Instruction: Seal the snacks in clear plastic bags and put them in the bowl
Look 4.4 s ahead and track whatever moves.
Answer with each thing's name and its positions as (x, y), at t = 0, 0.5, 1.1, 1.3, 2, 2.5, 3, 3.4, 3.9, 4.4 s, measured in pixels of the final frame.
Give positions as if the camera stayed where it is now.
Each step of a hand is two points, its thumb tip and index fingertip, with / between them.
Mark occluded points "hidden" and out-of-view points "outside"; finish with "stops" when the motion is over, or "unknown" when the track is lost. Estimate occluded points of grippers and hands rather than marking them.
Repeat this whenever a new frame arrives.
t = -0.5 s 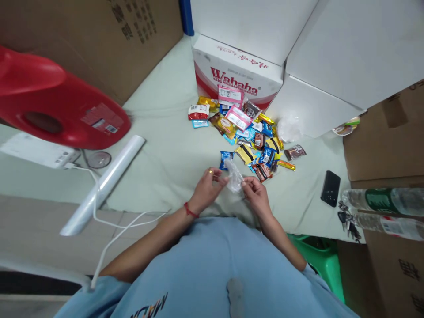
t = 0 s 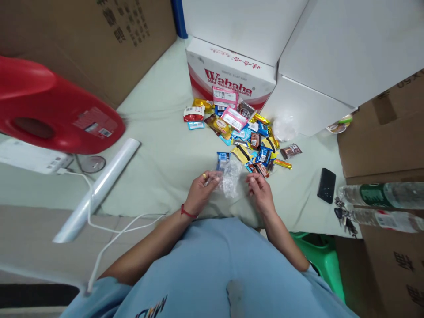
clear plastic wrap: (231, 178) (220, 182) (218, 178) (214, 179) (210, 175) (211, 181) (206, 183) (215, 192) (207, 193) (208, 185)
left hand: (220, 177)/(214, 181) (198, 168)/(204, 173) (194, 173)/(196, 170) (193, 174)/(193, 173) (205, 172)/(201, 181) (219, 188)/(214, 190) (192, 192)/(186, 185) (188, 194)/(194, 189) (183, 183)/(186, 188) (177, 183)/(179, 177)
right hand: (248, 178)/(246, 180) (238, 182)/(241, 179) (250, 192)/(252, 192) (249, 186)/(248, 177) (234, 189)/(227, 183) (235, 187)/(231, 185) (231, 177)/(234, 177) (251, 196)/(250, 190) (220, 168)/(221, 170) (234, 167)/(237, 172)

